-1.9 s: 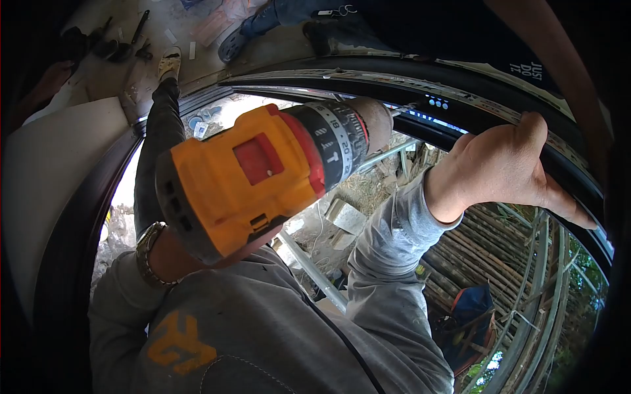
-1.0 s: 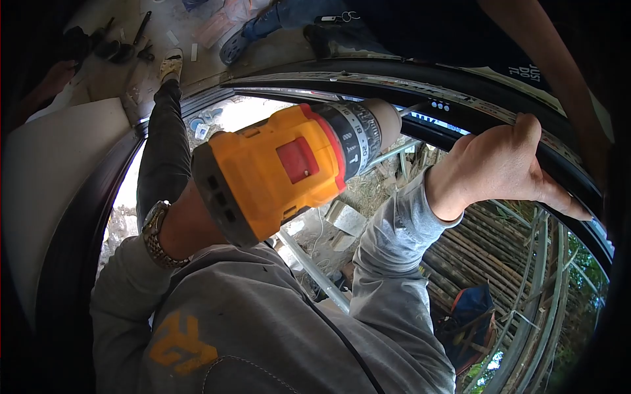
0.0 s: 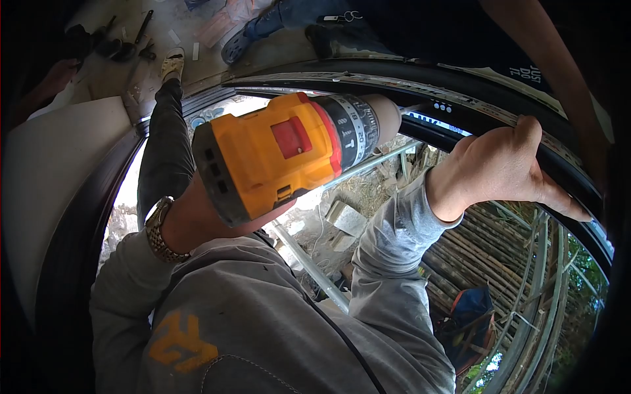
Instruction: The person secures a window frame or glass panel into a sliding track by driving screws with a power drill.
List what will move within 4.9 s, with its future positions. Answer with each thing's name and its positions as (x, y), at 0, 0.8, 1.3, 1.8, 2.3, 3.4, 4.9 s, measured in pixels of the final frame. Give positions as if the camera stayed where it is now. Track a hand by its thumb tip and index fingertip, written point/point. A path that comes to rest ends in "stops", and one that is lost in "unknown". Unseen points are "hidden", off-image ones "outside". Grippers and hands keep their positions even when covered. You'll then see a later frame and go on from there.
orange cordless power drill: (292, 150) (297, 139) (269, 158) (283, 157) (290, 146) (295, 137) (292, 156)
thin silver twist drill bit: (412, 108) (416, 108) (400, 102) (407, 108) (410, 108) (415, 106) (408, 103)
left hand: (283, 201)/(299, 172) (286, 204)/(298, 173) (260, 218)/(270, 186) (271, 213)/(290, 180) (272, 210)/(296, 187) (283, 197)/(293, 163) (259, 198)/(271, 167)
right hand: (549, 127)/(594, 199) (548, 114)/(591, 196) (552, 117)/(594, 200) (548, 115)/(591, 204) (532, 108)/(586, 219) (532, 103)/(583, 209) (557, 112)/(590, 195)

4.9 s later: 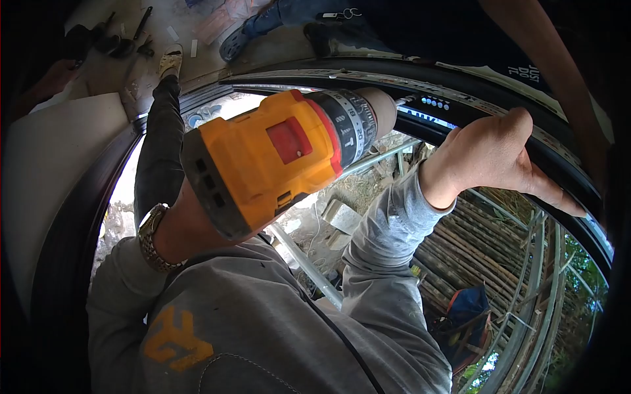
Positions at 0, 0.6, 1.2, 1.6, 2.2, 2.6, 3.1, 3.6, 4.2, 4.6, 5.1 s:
orange cordless power drill: (288, 153) (291, 146) (292, 148) (291, 139) (283, 139) (271, 147) outside (218, 290) (107, 148) (102, 114) (104, 132)
thin silver twist drill bit: (405, 100) (410, 99) (408, 99) (409, 99) (411, 99) (409, 103) (501, 117) (355, 49) hidden hidden hidden
left hand: (254, 194)/(267, 163) (283, 194)/(289, 157) (280, 192)/(297, 170) (273, 195)/(287, 181) (287, 194)/(301, 184) (276, 203)/(286, 179) outside/(320, 329) (207, 320)/(233, 313) (123, 193)/(147, 191) (103, 161)/(123, 164) (110, 169)/(128, 171)
right hand: (556, 109)/(588, 195) (564, 116)/(587, 196) (547, 81)/(586, 179) (572, 113)/(587, 198) (532, 101)/(583, 205) (520, 113)/(583, 202) (353, 250)/(399, 170) (138, 246)/(197, 203) unknown

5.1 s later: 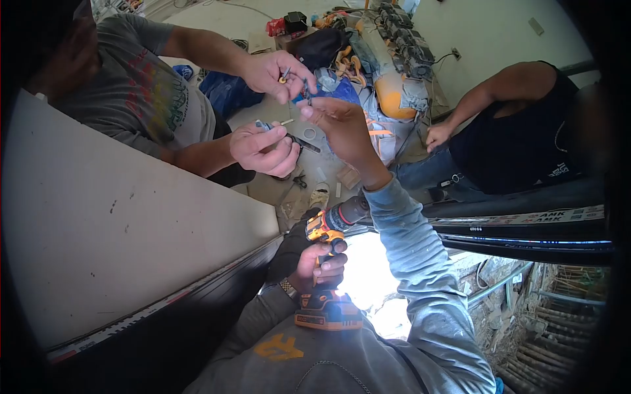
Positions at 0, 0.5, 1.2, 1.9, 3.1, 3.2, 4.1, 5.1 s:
orange cordless power drill: (328, 231) (327, 230) (343, 233) (347, 235) (352, 239) (343, 232) (391, 263) (401, 259)
thin silver twist drill bit: (308, 96) (260, 32) (260, 32) hidden hidden hidden hidden hidden
thick dark twist drill bit: (304, 144) (295, 125) (404, 184) (402, 187) (407, 201) (400, 183) (462, 230) (465, 229)
left hand: (326, 247)/(335, 250) (327, 246)/(334, 250) (329, 240)/(343, 254) (332, 241)/(340, 259) (338, 250)/(348, 261) (329, 242)/(342, 250) (380, 291)/(396, 277) (403, 290)/(410, 275)
right hand: (307, 110)/(302, 106) (299, 138)/(297, 135) (378, 209)/(392, 205) (397, 201)/(376, 210) (352, 214)/(379, 187) (362, 216)/(391, 179) (552, 190)/(585, 195) (554, 196)/(604, 217)

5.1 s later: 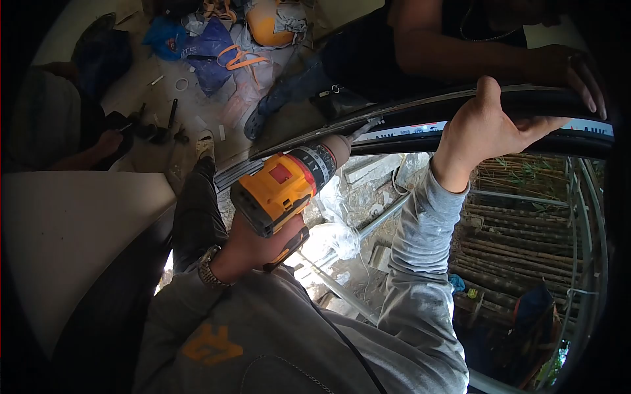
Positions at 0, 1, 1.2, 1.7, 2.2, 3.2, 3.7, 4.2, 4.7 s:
orange cordless power drill: (284, 185) (287, 183) (287, 183) (288, 182) (286, 193) (284, 185) (286, 185) (281, 172) (290, 176)
left hand: (301, 224)/(302, 202) (301, 214)/(302, 207) (300, 216)/(302, 208) (302, 214)/(304, 210) (298, 228)/(301, 208) (292, 223)/(293, 196) (293, 222)/(296, 199) (291, 218)/(296, 197) (293, 212)/(297, 194)

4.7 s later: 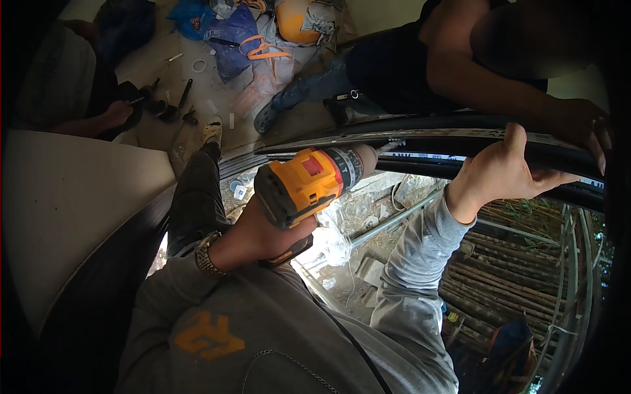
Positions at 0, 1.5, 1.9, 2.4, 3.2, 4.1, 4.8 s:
orange cordless power drill: (311, 181) (309, 181) (311, 187) (312, 197) (305, 195) (305, 192) (314, 195)
left hand: (307, 218)/(315, 201) (309, 223)/(313, 198) (312, 228)/(318, 201) (310, 235)/(311, 202) (300, 230)/(306, 208) (308, 228)/(311, 200) (312, 230)/(312, 202)

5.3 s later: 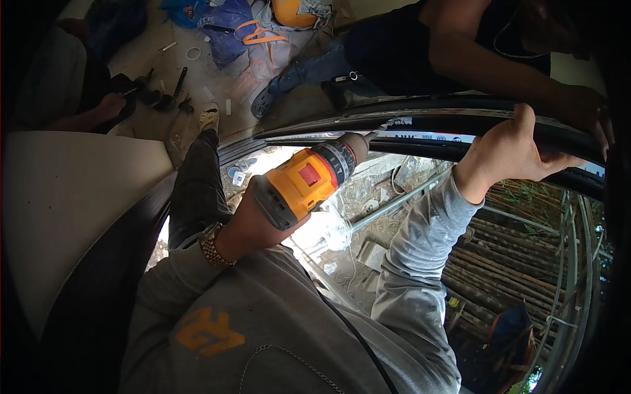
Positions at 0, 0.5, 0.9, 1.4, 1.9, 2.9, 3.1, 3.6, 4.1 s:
orange cordless power drill: (308, 181) (314, 163) (308, 197) (303, 183) (308, 181) (315, 174) (313, 175) stops
left hand: (305, 216)/(310, 188) (314, 206)/(314, 183) (297, 221)/(307, 197) (297, 216)/(297, 182) (299, 215)/(308, 189) (312, 210)/(317, 185) (314, 210)/(317, 187) (311, 206)/(315, 178) (306, 207)/(311, 181)
right hand: (525, 100)/(585, 140) (527, 101)/(583, 137) (524, 101)/(585, 140) (525, 99)/(579, 147) (525, 99)/(580, 122) (525, 102)/(581, 127) (526, 99)/(585, 124) (526, 99)/(580, 128) (509, 153)/(547, 165)

